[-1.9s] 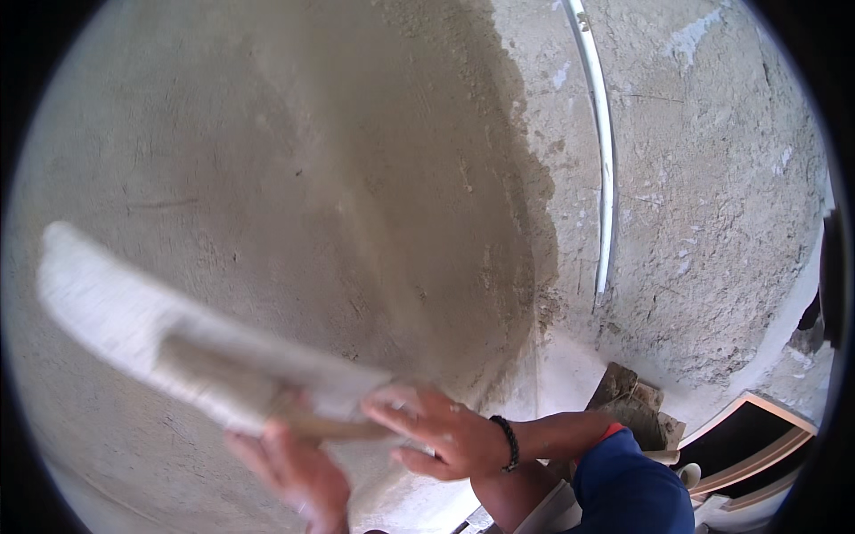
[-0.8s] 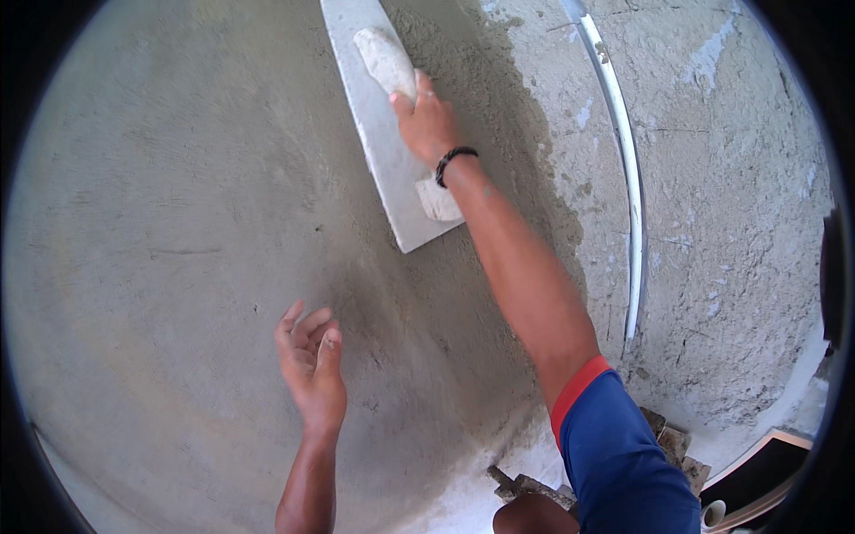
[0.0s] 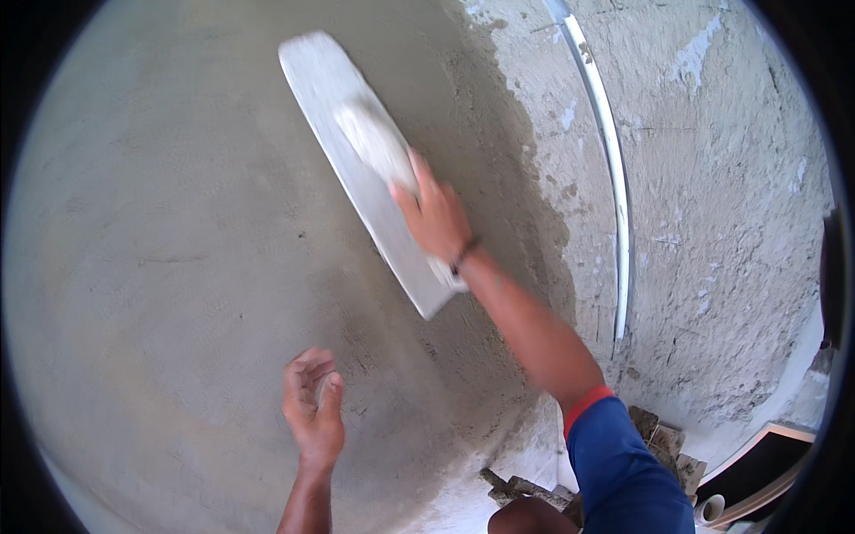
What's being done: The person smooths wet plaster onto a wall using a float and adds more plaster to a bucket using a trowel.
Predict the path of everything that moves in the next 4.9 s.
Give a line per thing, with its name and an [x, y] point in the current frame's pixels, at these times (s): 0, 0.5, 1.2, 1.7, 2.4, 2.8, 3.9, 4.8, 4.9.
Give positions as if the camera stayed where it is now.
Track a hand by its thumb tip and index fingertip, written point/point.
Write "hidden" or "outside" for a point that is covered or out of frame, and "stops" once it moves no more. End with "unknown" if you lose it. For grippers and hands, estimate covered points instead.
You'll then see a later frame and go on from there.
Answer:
long white plastering float: [374, 167] [480, 167] [457, 250] [477, 140] [524, 284] [511, 328] [523, 322] [531, 291] [522, 287]
left hand: [338, 375]/[320, 353] [358, 387]/[345, 367] [309, 378]/[290, 361] [300, 378]/[275, 359] [313, 382]/[285, 363] [315, 383]/[285, 363] [319, 385]/[291, 364] [326, 393]/[303, 374] [326, 394]/[303, 375]
right hand: [401, 188]/[422, 154] [490, 167]/[507, 153] [487, 289]/[500, 264] [479, 111]/[498, 98] [540, 316]/[549, 302] [527, 362]/[537, 346] [533, 346]/[544, 334] [540, 308]/[548, 292] [530, 309]/[538, 291]

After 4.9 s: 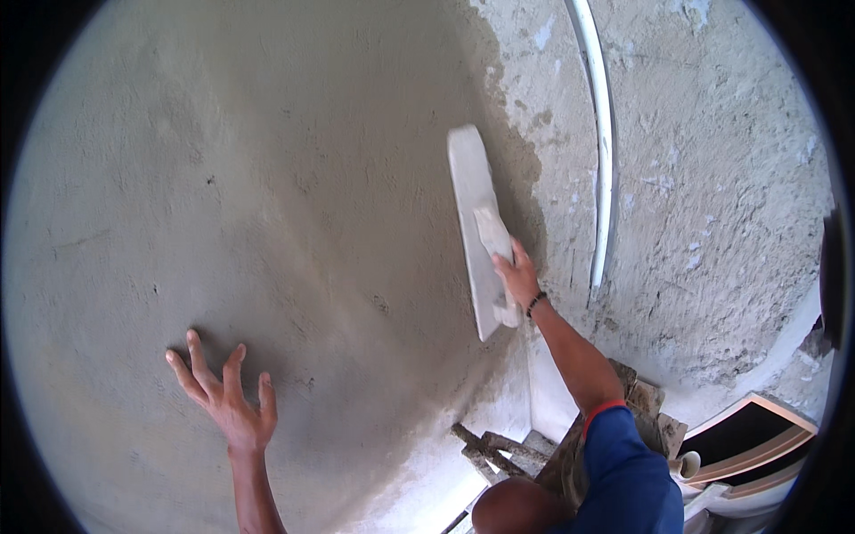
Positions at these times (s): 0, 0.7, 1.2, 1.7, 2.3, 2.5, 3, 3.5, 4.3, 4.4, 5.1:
long white plastering float: [481, 230] [433, 237] [504, 284] [485, 242] [504, 250] [503, 288] [456, 355] [486, 306] [481, 289] [479, 310] [294, 331]
left hand: [259, 371]/[233, 351] [243, 370]/[216, 344] [248, 371]/[218, 342] [250, 367]/[222, 340] [246, 367]/[218, 337] [243, 369]/[212, 340] [241, 366]/[210, 338] [241, 368]/[212, 339] [248, 370]/[218, 342] [249, 368]/[219, 340] [255, 374]/[217, 351]
right hand: [490, 254]/[499, 235] [453, 285]/[472, 265] [512, 317]/[530, 302] [502, 274]/[512, 256] [507, 272]/[522, 258] [509, 314]/[525, 298] [471, 381]/[481, 361] [501, 331]/[510, 313] [478, 312]/[493, 296] [475, 336]/[490, 319] [354, 385]/[354, 342]

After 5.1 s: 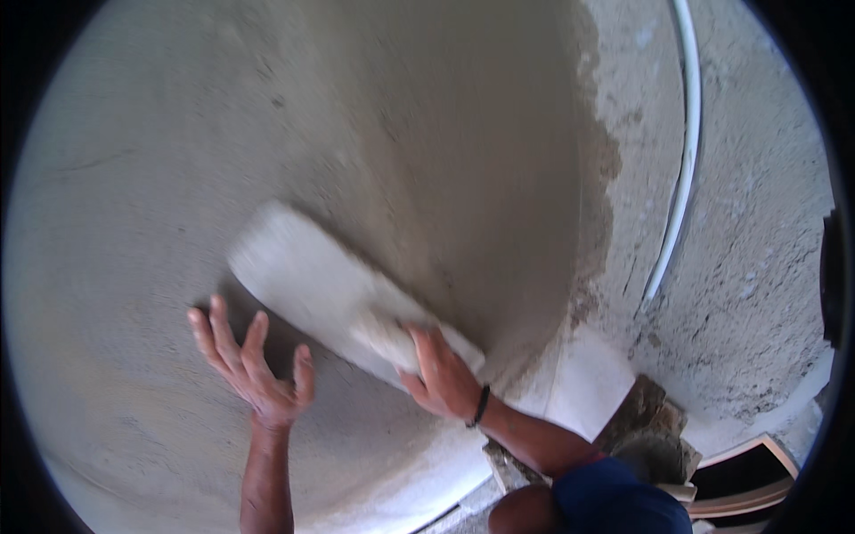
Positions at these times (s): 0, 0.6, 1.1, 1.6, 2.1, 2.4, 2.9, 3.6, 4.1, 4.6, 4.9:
long white plastering float: [347, 300] [472, 37] [508, 239] outside [545, 134] outside outside hidden outside hidden hidden
left hand: [301, 345]/[261, 312] [261, 357]/[227, 331] [207, 348]/[175, 329] [207, 354]/[180, 336] [193, 356]/[174, 340] [84, 228]/[79, 213] unknown
right hand: [405, 370]/[415, 323] [485, 34]/[518, 6] [515, 267]/[543, 231] outside [556, 146]/[581, 122] [370, 37]/outside outside unknown

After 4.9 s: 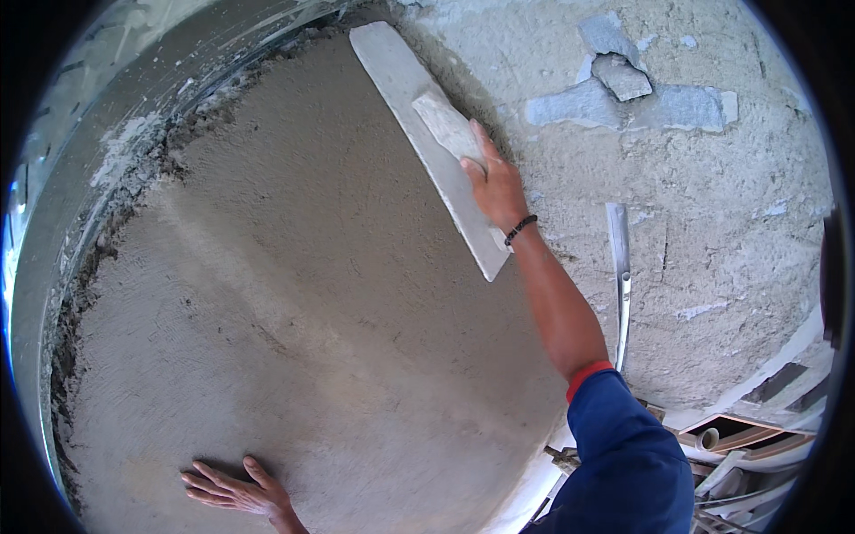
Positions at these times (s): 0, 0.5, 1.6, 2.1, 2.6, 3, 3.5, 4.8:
long white plastering float: [432, 140] [488, 210] [357, 374] [351, 256] [416, 409] [436, 322] [466, 455] [519, 386]
right hand: [466, 163]/[476, 125] [516, 242]/[528, 212] [418, 420]/[417, 384] [395, 319]/[414, 268] [443, 452]/[453, 422] [451, 366]/[479, 340] [463, 473]/[475, 461] [530, 416]/[537, 399]

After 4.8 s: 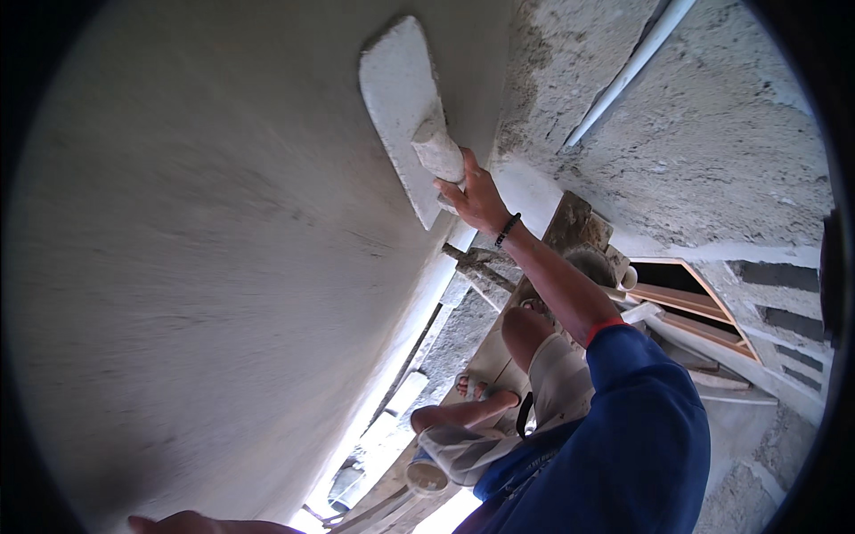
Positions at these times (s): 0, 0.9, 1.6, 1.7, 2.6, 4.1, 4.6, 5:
long white plastering float: [412, 120] [464, 168] [470, 189] [465, 189] [464, 178] [419, 259] [596, 210] [664, 223]
right hand: [438, 183]/[450, 150] [470, 190]/[479, 175] [467, 207]/[473, 195] [464, 210]/[470, 197] [460, 177]/[474, 165] [419, 269]/[421, 257] [582, 210]/[602, 191] [647, 230]/[666, 230]

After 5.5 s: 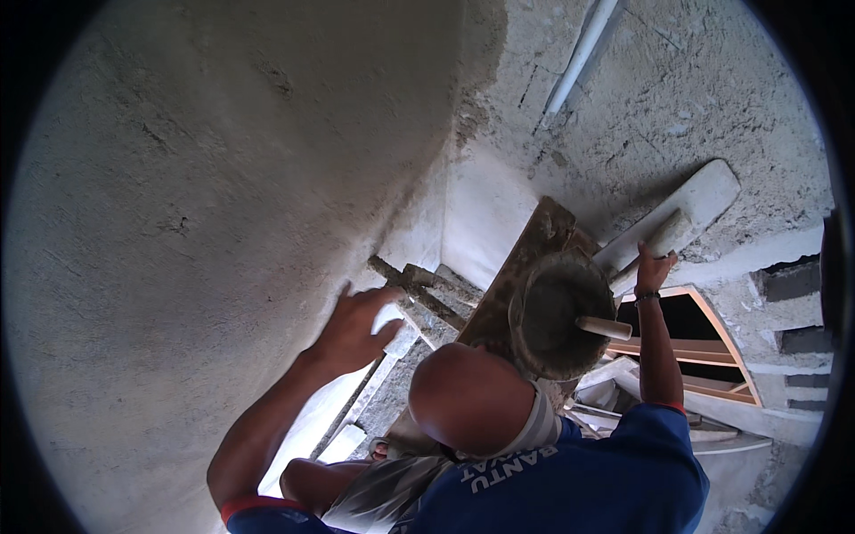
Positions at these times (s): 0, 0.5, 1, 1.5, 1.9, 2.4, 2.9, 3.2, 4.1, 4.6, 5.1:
plaster-coated bucket: [561, 316] [563, 317] [562, 313] [499, 278] [453, 263] [438, 283] [408, 301] [363, 356] [388, 335] [402, 315] [381, 346]
trowel with wooden handle: [596, 326] [596, 326] [583, 307] [547, 263] [505, 240] [467, 289] [455, 282] [472, 308] [422, 282] [426, 326] [433, 295]
left hand: [397, 325]/[398, 295] [520, 315]/[514, 308] [528, 314]/[520, 306] [459, 282]/[455, 271] [409, 260]/[398, 257] [393, 280]/[377, 281] [361, 315]/[348, 309] [330, 372]/[319, 370] [359, 345]/[347, 346] [375, 328]/[355, 334] [351, 368]/[341, 363]
right hand: [641, 241]/[665, 246] [611, 311]/[623, 296] [592, 335]/[592, 321] [594, 283]/[586, 266] [541, 242]/[530, 233] [517, 296]/[511, 274] [523, 274]/[506, 248] [549, 262]/[522, 241] [480, 267]/[466, 261] [488, 315]/[468, 295] [499, 278]/[478, 259]

